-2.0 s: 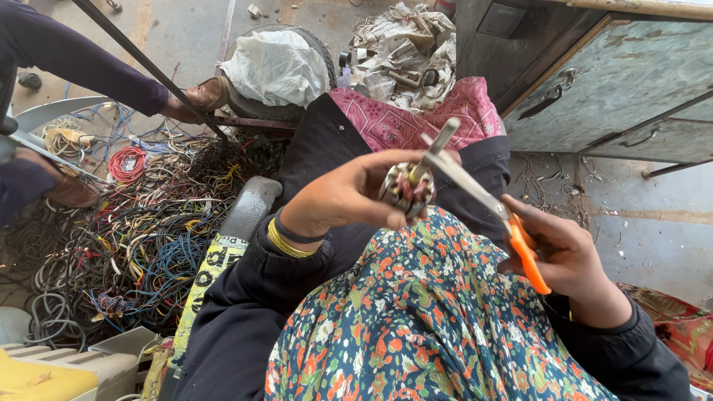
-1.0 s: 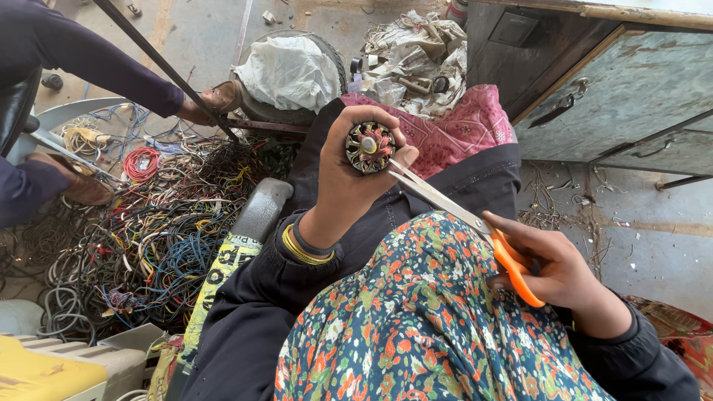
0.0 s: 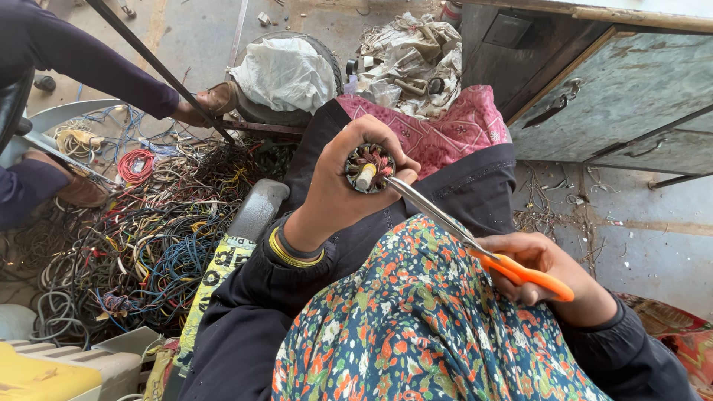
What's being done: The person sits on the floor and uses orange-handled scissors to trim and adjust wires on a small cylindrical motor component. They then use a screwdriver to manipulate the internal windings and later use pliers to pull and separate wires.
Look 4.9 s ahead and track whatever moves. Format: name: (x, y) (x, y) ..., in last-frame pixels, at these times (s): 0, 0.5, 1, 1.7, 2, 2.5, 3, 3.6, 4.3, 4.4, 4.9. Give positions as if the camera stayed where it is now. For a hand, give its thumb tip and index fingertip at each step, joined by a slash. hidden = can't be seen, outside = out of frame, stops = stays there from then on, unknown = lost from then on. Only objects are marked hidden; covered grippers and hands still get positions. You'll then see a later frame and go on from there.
cylindrical motor armature with shaft: (370, 168) (366, 165) (377, 176) (368, 177) (380, 186) (390, 204) (399, 204) (402, 199) (383, 198) (385, 201) (388, 209)
orange-handled scissors: (470, 242) (462, 246) (482, 221) (468, 240) (484, 226) (492, 224) (499, 222) (517, 227) (499, 228) (501, 230) (497, 238)
left hand: (410, 176)/(393, 153) (409, 151)/(382, 140) (425, 179)/(399, 158) (414, 159)/(385, 149) (430, 176)/(399, 159) (442, 201)/(419, 180) (437, 221)/(425, 191) (425, 242)/(434, 194) (431, 201)/(407, 182) (430, 200)/(406, 185) (429, 202)/(412, 191)
right hand: (516, 285)/(473, 250) (492, 302)/(460, 241) (474, 245)/(507, 203) (475, 300)/(468, 231) (473, 244)/(509, 205) (483, 233)/(517, 205) (486, 237)/(519, 199) (558, 261)/(545, 209) (492, 260)/(516, 211) (495, 265)/(516, 213) (498, 287)/(501, 221)

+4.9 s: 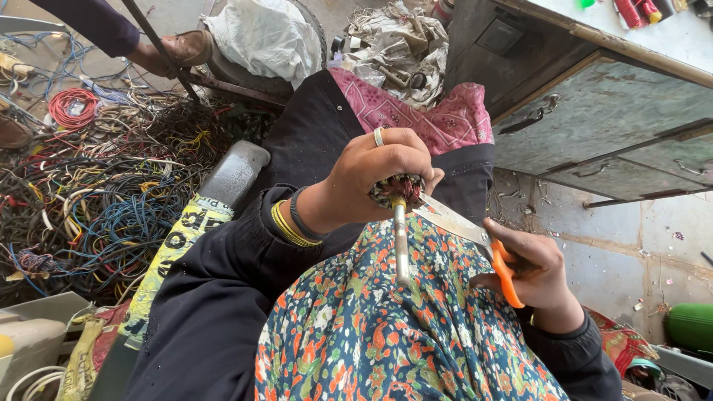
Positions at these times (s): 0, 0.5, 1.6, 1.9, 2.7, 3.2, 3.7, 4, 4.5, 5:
cylindrical motor armature with shaft: (397, 192) (393, 192) (385, 181) (385, 176) (399, 186) (399, 180) (400, 159) (392, 172) (396, 209) (403, 215)
orange-handled scissors: (481, 237) (469, 243) (466, 256) (464, 252) (486, 232) (489, 227) (475, 223) (466, 251) (460, 271) (466, 271)
left hand: (439, 191)/(428, 176) (442, 176)/(424, 168) (409, 186)/(416, 171) (409, 185)/(410, 160) (419, 228)/(423, 199) (412, 222)/(419, 194) (426, 175)/(424, 151) (415, 194)/(417, 172) (419, 241)/(427, 216) (422, 237)/(435, 216)
right hand: (474, 284)/(489, 221) (485, 298)/(464, 233) (523, 305)/(456, 262) (484, 304)/(456, 250) (501, 244)/(508, 217) (503, 239)/(510, 209) (468, 270)/(482, 216) (482, 304)/(456, 246) (532, 299)/(453, 282) (534, 296)/(453, 283)

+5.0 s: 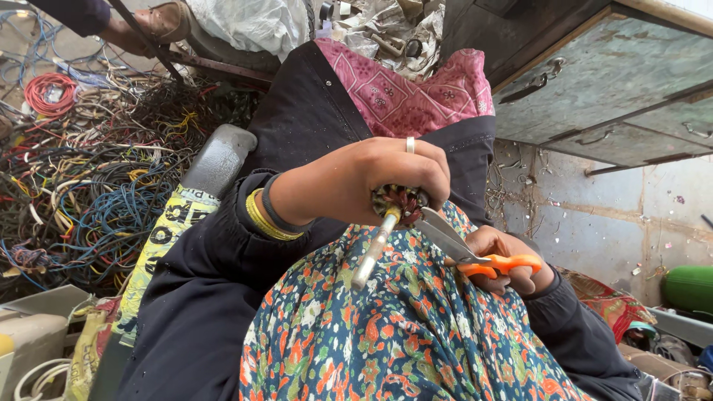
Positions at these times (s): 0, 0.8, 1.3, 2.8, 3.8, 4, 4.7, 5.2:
cylindrical motor armature with shaft: (398, 204) (393, 198) (392, 180) (390, 139) (387, 147) (385, 150) (388, 153) (406, 134)
orange-handled scissors: (465, 255) (466, 252) (465, 245) (464, 204) (460, 224) (461, 225) (457, 242) (477, 237)
left hand: (418, 226)/(431, 205) (416, 225)/(425, 197) (410, 210)/(422, 182) (411, 170)/(416, 140) (406, 165)/(412, 141) (408, 170)/(412, 144) (412, 203)/(425, 105) (430, 176)/(453, 142)
right hand: (535, 279)/(451, 267) (531, 280)/(452, 263) (511, 293)/(457, 252) (448, 247)/(474, 190) (478, 277)/(454, 225) (494, 285)/(452, 232) (517, 266)/(449, 253) (508, 286)/(450, 256)

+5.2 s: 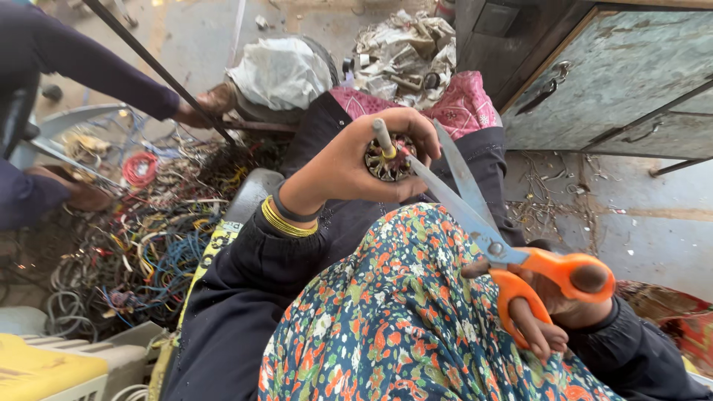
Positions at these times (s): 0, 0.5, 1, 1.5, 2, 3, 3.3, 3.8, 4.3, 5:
cylindrical motor armature with shaft: (390, 157) (388, 164) (362, 153) (345, 171) (204, 124) (330, 181) (340, 178) (333, 159) (339, 165) (335, 177)
orange-handled scissors: (494, 247) (488, 241) (460, 234) (455, 241) (485, 228) (458, 218) (459, 230) (457, 209) (453, 216) (445, 240)
left hand: (418, 190)/(431, 158) (414, 177)/(412, 145) (393, 143)/(375, 126) (373, 189)/(372, 162) (261, 102)/(231, 94) (380, 177)/(352, 161) (381, 175)/(359, 160) (382, 160)/(346, 139) (376, 150)/(347, 141) (372, 175)/(353, 158)
right hand: (529, 294)/(472, 270) (581, 275)/(475, 258) (540, 260)/(443, 253) (533, 272)/(451, 261) (523, 315)/(477, 230) (486, 243)/(479, 194) (463, 274)/(453, 214) (465, 242)/(471, 189) (458, 261)/(455, 202) (490, 274)/(439, 255)

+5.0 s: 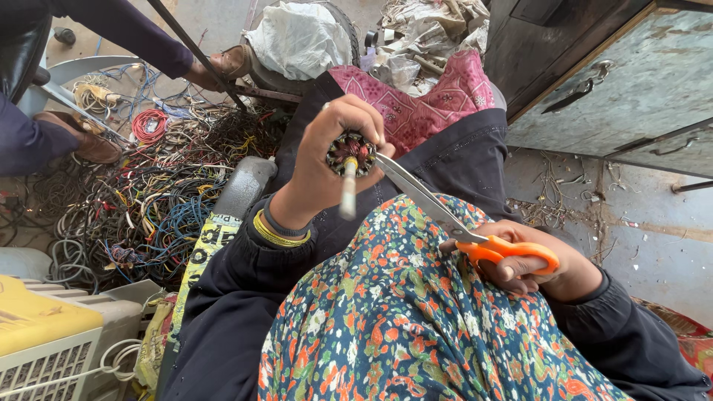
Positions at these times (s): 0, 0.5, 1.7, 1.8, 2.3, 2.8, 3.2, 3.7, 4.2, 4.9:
cylindrical motor armature with shaft: (351, 156) (352, 141) (351, 164) (351, 168) (365, 189) (366, 195) (368, 177) (381, 174) (380, 181) (385, 156)
orange-handled scissors: (458, 232) (466, 215) (464, 209) (460, 215) (477, 214) (470, 234) (467, 229) (476, 217) (474, 239) (476, 207)
left hand: (391, 158)/(372, 138) (398, 151)/(375, 126) (404, 150)/(366, 138) (406, 152)/(365, 142) (413, 186)/(391, 170) (410, 191)/(394, 178) (402, 188)/(389, 170) (408, 184)/(400, 159) (405, 193)/(404, 169) (411, 162)/(400, 142)
right hand: (503, 271)/(449, 246) (471, 270)/(467, 201) (461, 258)/(478, 188) (462, 264)/(467, 193) (469, 251)/(488, 189) (489, 295)/(461, 226) (481, 287)/(464, 218) (470, 267)/(477, 198) (522, 293)/(460, 248) (469, 250)/(478, 193)

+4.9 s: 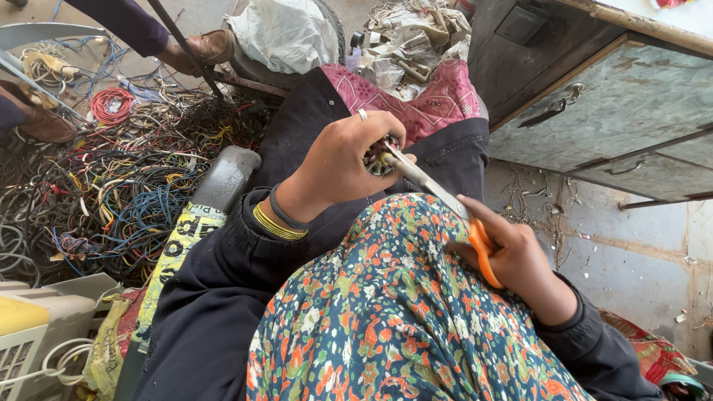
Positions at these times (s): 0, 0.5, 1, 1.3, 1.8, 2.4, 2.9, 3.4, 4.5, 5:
cylindrical motor armature with shaft: (382, 156) (375, 164) (375, 158) (384, 144) (384, 153) (380, 157) (382, 167) (380, 160) (377, 156) (364, 153)
orange-handled scissors: (461, 212) (461, 227) (457, 225) (455, 211) (466, 211) (470, 206) (456, 223) (459, 206) (454, 232) (444, 228)
left hand: (407, 164)/(399, 143) (400, 187)/(399, 168) (402, 194)/(398, 162) (417, 170)/(400, 114) (409, 173)/(398, 155) (415, 170)/(403, 145) (416, 160)/(401, 144) (408, 172)/(402, 152) (408, 160)/(394, 140) (408, 164)/(392, 142)
right hand: (453, 253)/(464, 199) (458, 261)/(450, 217) (455, 257)/(449, 215) (459, 255)/(451, 212) (462, 245)/(467, 202) (455, 242)/(478, 188) (445, 273)/(444, 206) (457, 237)/(460, 191) (508, 300)/(436, 239) (512, 270)/(437, 233)

